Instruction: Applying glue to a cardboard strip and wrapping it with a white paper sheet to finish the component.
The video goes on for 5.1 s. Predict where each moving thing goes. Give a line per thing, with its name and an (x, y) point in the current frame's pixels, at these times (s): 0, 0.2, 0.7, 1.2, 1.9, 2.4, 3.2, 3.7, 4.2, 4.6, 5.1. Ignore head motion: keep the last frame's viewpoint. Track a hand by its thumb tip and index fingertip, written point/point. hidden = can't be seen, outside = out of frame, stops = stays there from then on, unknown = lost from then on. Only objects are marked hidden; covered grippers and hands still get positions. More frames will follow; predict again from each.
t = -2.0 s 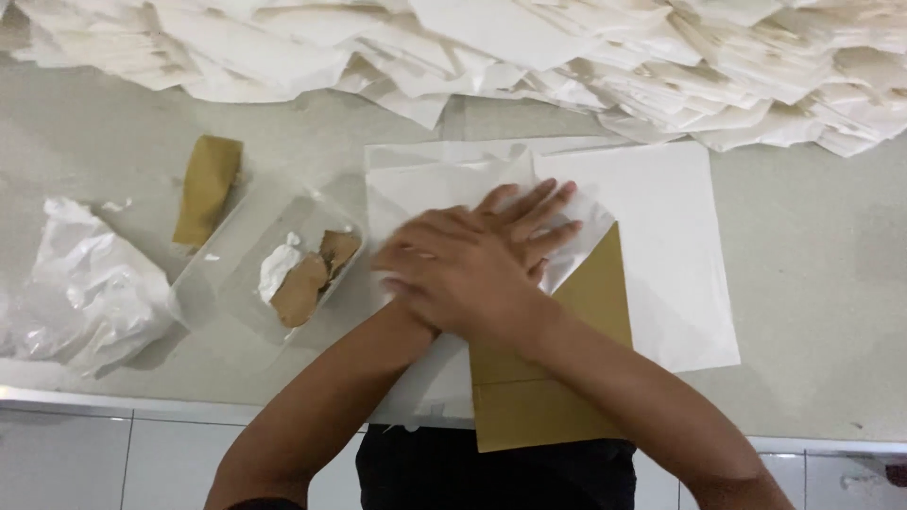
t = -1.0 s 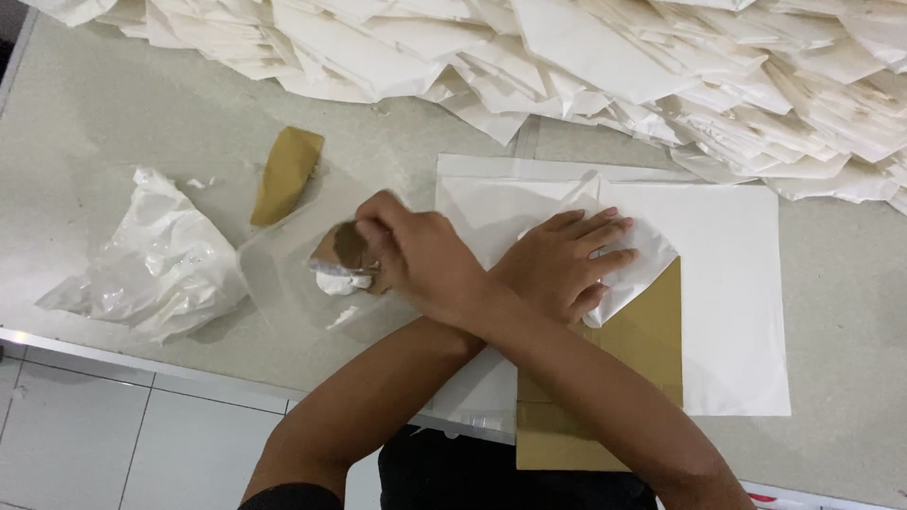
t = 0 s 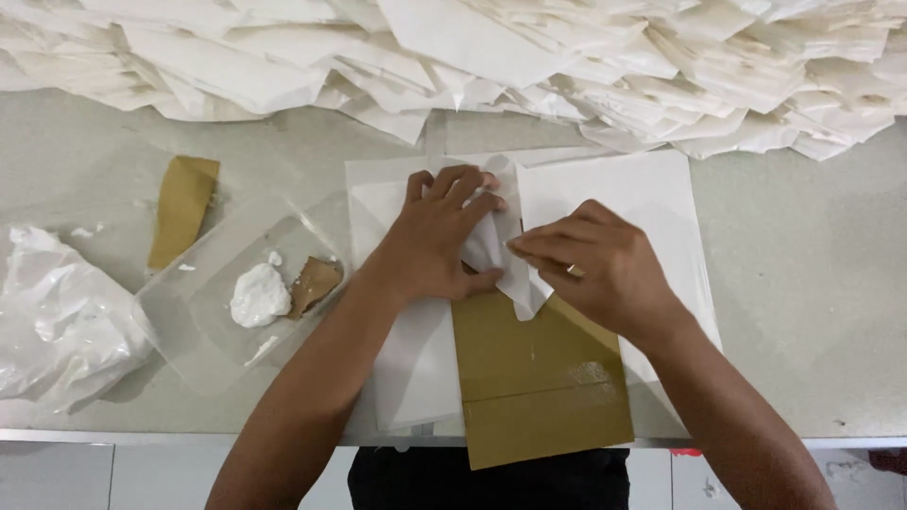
folded white paper wrapper: (517, 234) (516, 232) (523, 240) (522, 237) (523, 241) (525, 247) (529, 235) (530, 235) (530, 226) (529, 226) (536, 230)
small cardboard glue spreader: hidden hidden (538, 309) (517, 295) (530, 313) (325, 312) (269, 330) stops
left hand: (497, 279)/(497, 214) (485, 272)/(495, 217) (480, 272)/(496, 221) (477, 266)/(491, 223) (479, 258)/(491, 223) (489, 247)/(496, 218) (492, 241)/(501, 220) (492, 239)/(500, 219) (491, 234)/(484, 228) (487, 235)/(498, 210) (477, 255)/(512, 241)
right hand: (534, 248)/(516, 244) (521, 264)/(509, 256) (535, 313)/(526, 304) (511, 292)/(499, 282) (520, 308)/(517, 306) (351, 300)/(331, 302) (536, 163)/(530, 155) (525, 162)/(525, 158) (534, 168)/(531, 168) (561, 160)/(552, 153) (527, 164)/(528, 160)

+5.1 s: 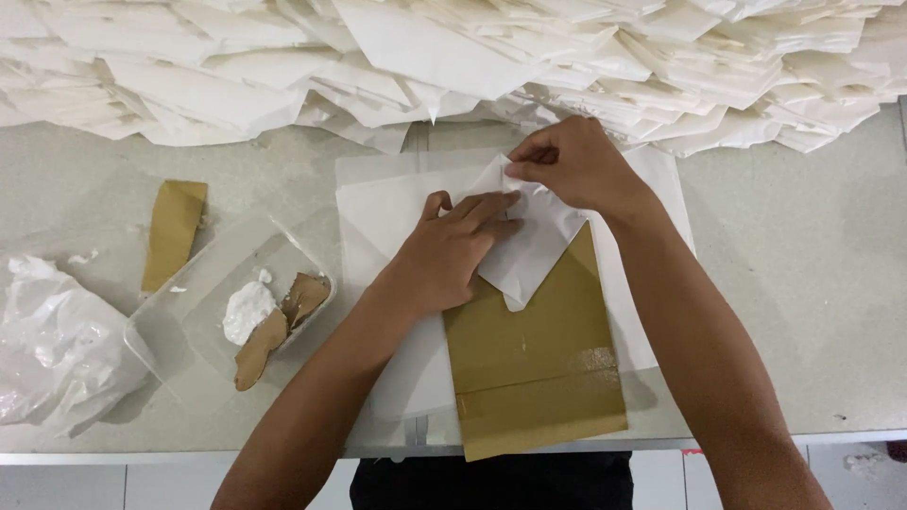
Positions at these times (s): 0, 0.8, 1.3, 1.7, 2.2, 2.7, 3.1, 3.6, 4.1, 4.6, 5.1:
left hand: (464, 265)/(498, 250) (470, 252)/(517, 224) (476, 239)/(476, 244) (471, 249)/(490, 234) (463, 251)/(492, 218) (465, 247)/(488, 213) (468, 247)/(489, 223) (472, 243)/(495, 234) (480, 258)/(507, 238) (480, 274)/(488, 257) (492, 244)/(479, 243)
right hand: (509, 173)/(511, 168) (509, 191)/(506, 182) (515, 213)/(512, 214) (516, 208)/(509, 206) (511, 187)/(508, 183) (514, 215)/(510, 213) (525, 211)/(518, 210) (553, 216)/(529, 217) (549, 229)/(520, 213) (564, 269)/(556, 242) (539, 239)/(553, 246)

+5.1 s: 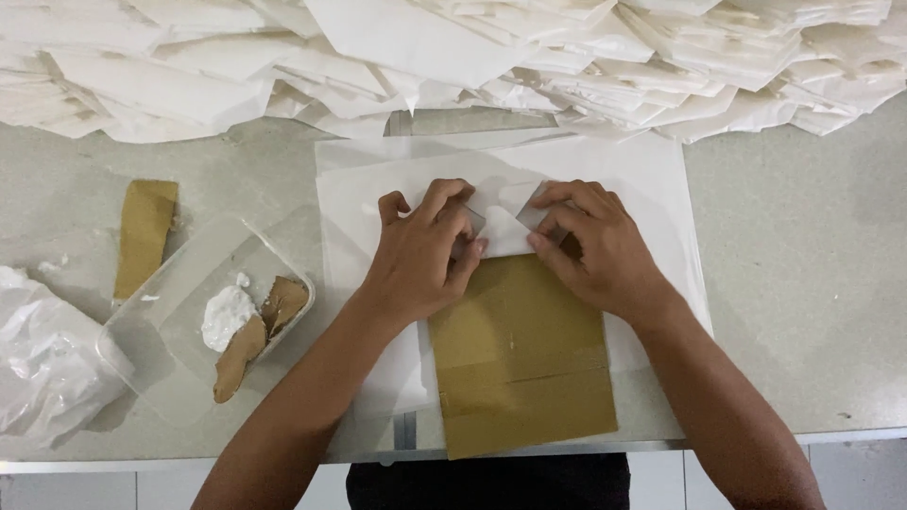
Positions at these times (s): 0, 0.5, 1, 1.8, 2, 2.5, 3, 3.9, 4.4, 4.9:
large brown cardboard template: (517, 333) (517, 333) (517, 333) (517, 333) (517, 333) (515, 330) (486, 279) (497, 342) (512, 343) (543, 340)
folded white paper wrapper: (503, 227) (503, 232) (501, 232) (503, 223) (502, 213) (508, 207) (458, 157) (391, 225) (355, 232) (384, 246)
left hand: (479, 242)/(466, 241) (479, 234)/(483, 230) (485, 266)/(489, 237) (489, 237)/(485, 235) (479, 222)/(481, 217) (480, 205)/(479, 191) (416, 154)/(418, 178) (282, 155)/(291, 184) (168, 183)/(169, 230) (193, 200)/(238, 187)
right hand: (530, 236)/(545, 243) (516, 225)/(549, 254) (509, 232)/(526, 234) (527, 230)/(516, 223) (514, 222)/(516, 203) (531, 202)/(554, 192) (508, 248)/(552, 178) (511, 353)/(549, 328) (561, 257)/(577, 178) (571, 252)/(597, 260)

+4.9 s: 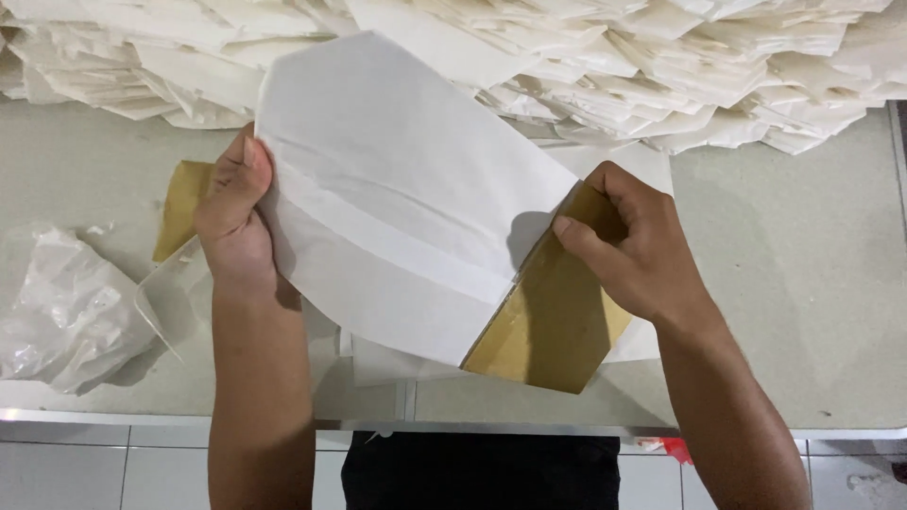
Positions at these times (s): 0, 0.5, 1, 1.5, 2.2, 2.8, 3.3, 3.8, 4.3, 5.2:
large brown cardboard template: (536, 290) (562, 281) (569, 275) (573, 275) (575, 276) (581, 326) (571, 317) (583, 324) (609, 353) (573, 290)
folded white paper wrapper: (404, 201) (443, 189) (464, 200) (467, 204) (474, 205) (460, 258) (454, 279) (461, 280) (482, 316) (484, 214)
left hand: (258, 142)/(291, 140) (320, 133)/(321, 168) (380, 155)/(392, 149) (376, 160)/(388, 142) (379, 156)/(388, 143) (341, 217)/(308, 245) (381, 250)/(397, 229) (367, 247)/(383, 254) (384, 302)/(332, 328) (372, 168)/(371, 199)
right hand: (562, 221)/(585, 229) (571, 233)/(612, 203) (575, 221)/(603, 176) (565, 225)/(601, 186) (573, 225)/(614, 185) (590, 278)/(625, 255) (591, 272)/(597, 236) (601, 263)/(613, 244) (620, 291)/(638, 269) (620, 229)/(626, 198)

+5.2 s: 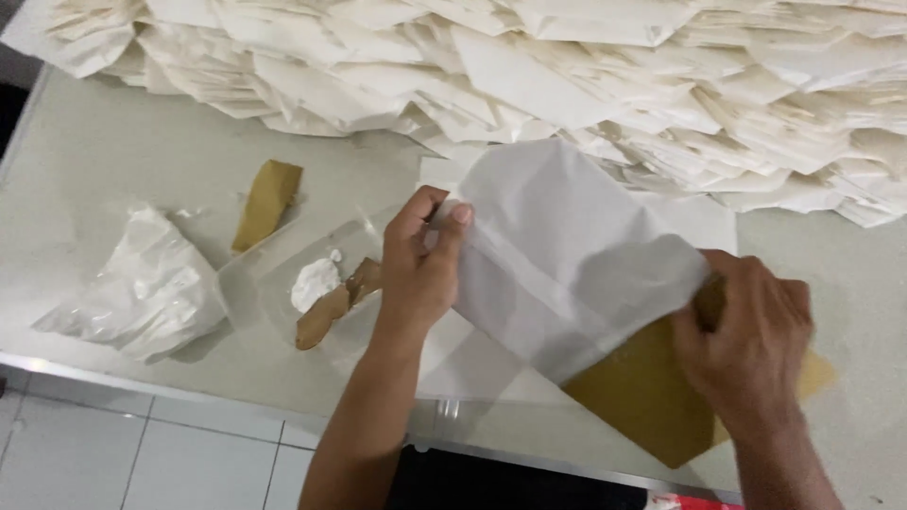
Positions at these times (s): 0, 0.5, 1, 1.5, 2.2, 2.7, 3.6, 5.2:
large brown cardboard template: (645, 347) (625, 359) (647, 410) (669, 404) (670, 411) (644, 389) (652, 380) (622, 270)
folded white paper wrapper: (560, 258) (538, 269) (524, 323) (531, 339) (527, 340) (539, 298) (535, 314) (582, 360)
left hand: (465, 203)/(457, 231) (451, 218)/(450, 228) (421, 281)/(399, 313) (420, 295)/(368, 340) (422, 284)/(398, 323) (456, 233)/(462, 263) (448, 271)/(449, 306) (577, 249)/(524, 291)
right hand: (692, 291)/(703, 261) (622, 307)/(671, 264) (620, 332)/(683, 308) (660, 356)/(707, 298) (658, 365)/(699, 307) (608, 360)/(648, 257) (656, 333)/(666, 282) (652, 272)/(661, 323)

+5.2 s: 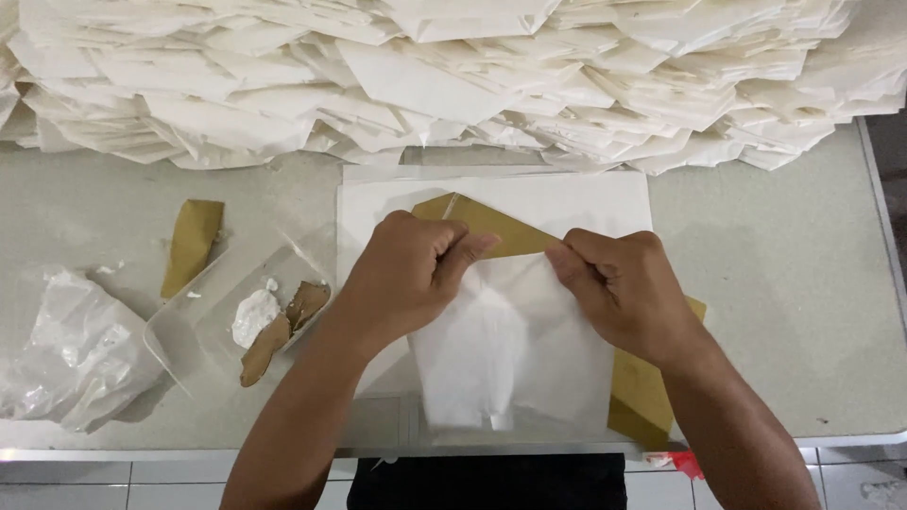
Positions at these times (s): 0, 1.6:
large brown cardboard template: (524, 248) (534, 309)
left hand: (485, 235)/(445, 284) outside
right hand: (562, 244)/(579, 291) outside

